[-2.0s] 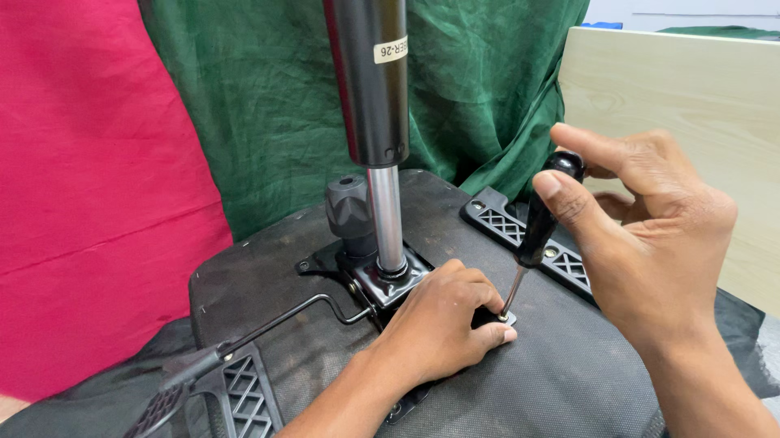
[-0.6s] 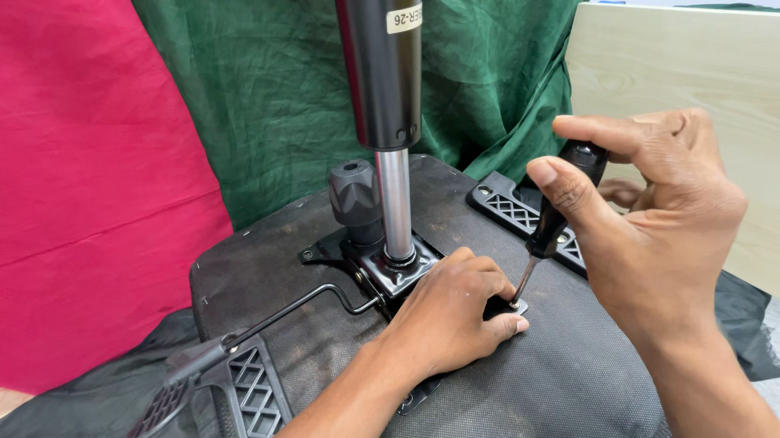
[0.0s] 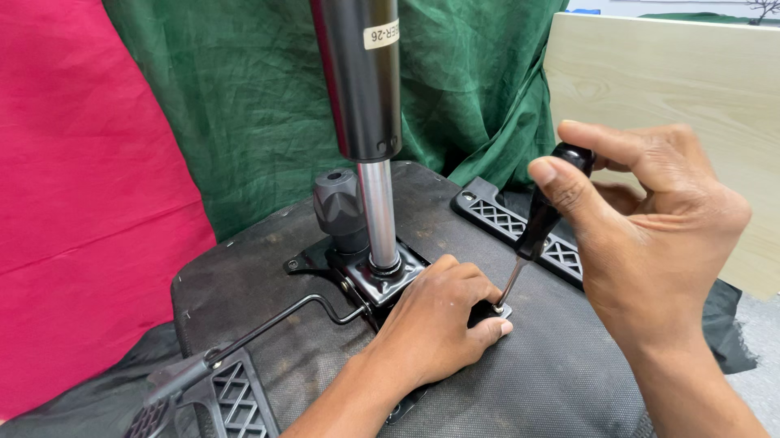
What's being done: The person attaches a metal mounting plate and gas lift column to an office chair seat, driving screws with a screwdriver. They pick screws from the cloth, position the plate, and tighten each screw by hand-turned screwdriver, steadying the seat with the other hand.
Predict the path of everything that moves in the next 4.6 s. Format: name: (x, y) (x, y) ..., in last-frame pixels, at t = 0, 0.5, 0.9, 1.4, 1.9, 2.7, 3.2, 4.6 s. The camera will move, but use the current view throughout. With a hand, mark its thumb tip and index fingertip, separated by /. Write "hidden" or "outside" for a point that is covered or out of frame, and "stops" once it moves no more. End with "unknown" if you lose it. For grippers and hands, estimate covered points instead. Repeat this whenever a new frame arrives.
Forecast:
left hand: (508, 331)/(494, 306) (506, 329)/(491, 302) (507, 329)/(502, 271) (505, 325)/(490, 301) (504, 324)/(488, 308) (514, 307)/(485, 302) (513, 313)/(487, 307) (513, 315)/(493, 308)
right hand: (541, 158)/(567, 125) (552, 167)/(577, 128) (528, 171)/(553, 130) (532, 175)/(550, 129) (529, 181)/(553, 129) (545, 172)/(550, 127) (563, 171)/(567, 137) (543, 172)/(561, 137)

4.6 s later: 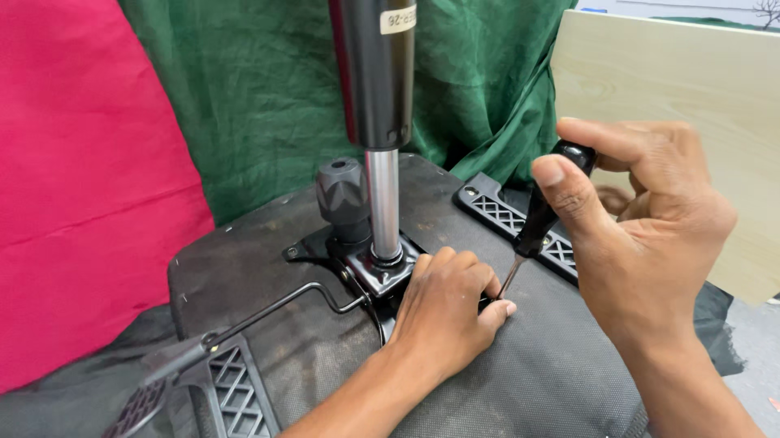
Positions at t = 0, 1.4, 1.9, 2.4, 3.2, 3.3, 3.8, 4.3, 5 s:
left hand: (509, 310)/(490, 303) (505, 312)/(491, 294) (504, 312)/(492, 295) (506, 311)/(493, 295) (503, 316)/(501, 261) (506, 317)/(501, 261) (506, 314)/(499, 258) (508, 314)/(500, 258) (504, 316)/(497, 288)
right hand: (548, 166)/(568, 130) (550, 157)/(554, 124) (573, 150)/(573, 115) (574, 148)/(560, 125) (549, 156)/(581, 116) (573, 148)/(581, 110) (550, 160)/(560, 120) (564, 156)/(578, 126) (511, 162)/(547, 118)

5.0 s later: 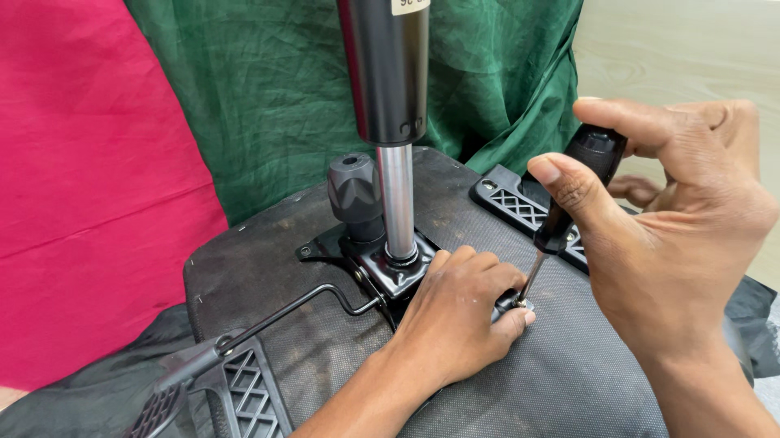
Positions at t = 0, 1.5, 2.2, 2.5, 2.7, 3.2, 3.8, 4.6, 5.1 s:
black-handled screwdriver: (559, 223) (568, 225) (570, 221) (566, 223) (566, 219) (566, 222) (577, 223) (582, 222) (583, 227)
left hand: (529, 321)/(520, 291) (530, 323)/(513, 308) stops
right hand: (542, 156)/(585, 106) (577, 148)/(615, 116) (620, 138)/(623, 106) (560, 152)/(609, 113) (594, 146)/(610, 108) (603, 147)/(612, 104) (629, 136)/(627, 110) (613, 140)/(651, 98) (613, 148)/(660, 114)

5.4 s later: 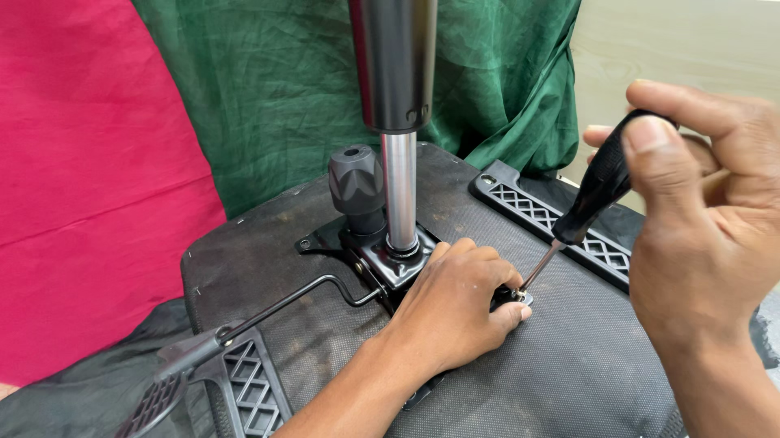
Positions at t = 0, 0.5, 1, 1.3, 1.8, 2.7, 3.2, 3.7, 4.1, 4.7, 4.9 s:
left hand: (529, 316)/(514, 293) (528, 316)/(514, 291) (527, 316)/(513, 290) (529, 315)/(514, 292) (527, 315)/(514, 289) (526, 313)/(525, 265) (528, 316)/(524, 271) (527, 317)/(521, 275) (527, 317)/(521, 280) (526, 318)/(516, 292) (526, 318)/(516, 289)
right hand: (640, 130)/(651, 104) (620, 132)/(622, 101) (618, 132)/(624, 108) (625, 127)/(644, 96) (623, 138)/(668, 104) (630, 146)/(651, 104) (621, 152)/(641, 113) (632, 155)/(624, 127) (596, 148)/(642, 104) (647, 133)/(658, 94) (620, 131)/(655, 96)

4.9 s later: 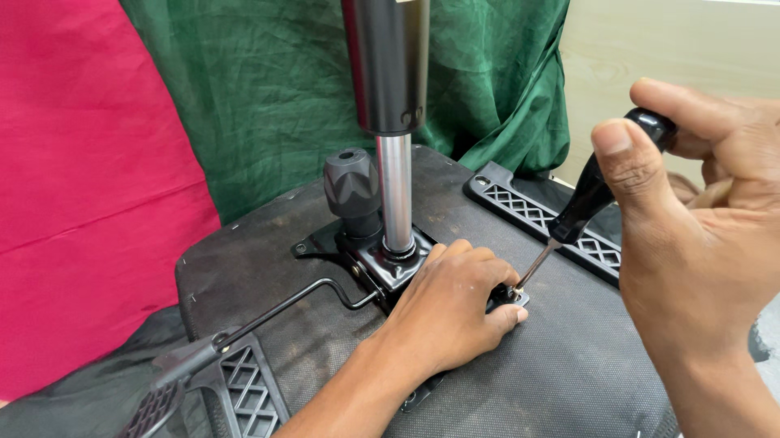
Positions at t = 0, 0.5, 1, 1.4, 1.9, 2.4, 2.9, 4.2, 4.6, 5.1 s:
black-handled screwdriver: (581, 208) (579, 213) (564, 208) (564, 206) (573, 210) (585, 211) (570, 206) (565, 203) (564, 198) (567, 197)
right hand: (613, 132)/(646, 97) (606, 136)/(632, 105) (575, 137)/(622, 97) (604, 134)/(619, 92) (628, 137)/(620, 113) (658, 120)/(638, 94) (609, 132)/(628, 85) (576, 121)/(608, 83) (580, 125)/(606, 88) (588, 122)/(614, 98)

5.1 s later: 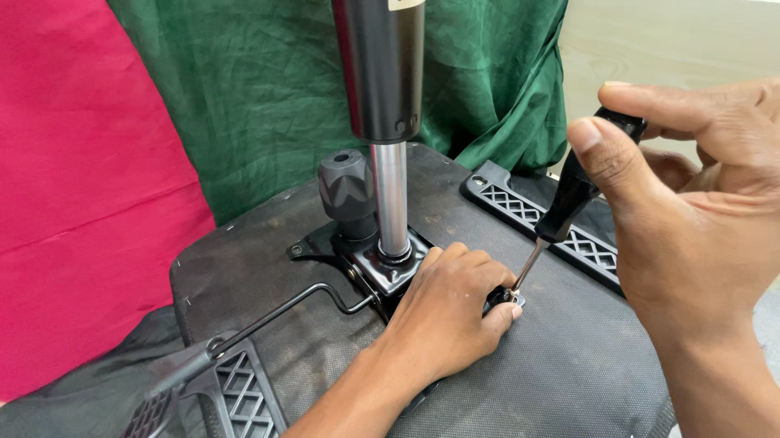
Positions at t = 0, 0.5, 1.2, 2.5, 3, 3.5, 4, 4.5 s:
black-handled screwdriver: (567, 206) (568, 206) (569, 203) (551, 201) (553, 202) stops
right hand: (588, 130)/(616, 105) (584, 126)/(621, 101) (590, 113)/(601, 74) (570, 124)/(596, 88) (579, 125)/(603, 92) (600, 117)/(597, 97) (578, 131)/(601, 92) (588, 136)/(631, 78)

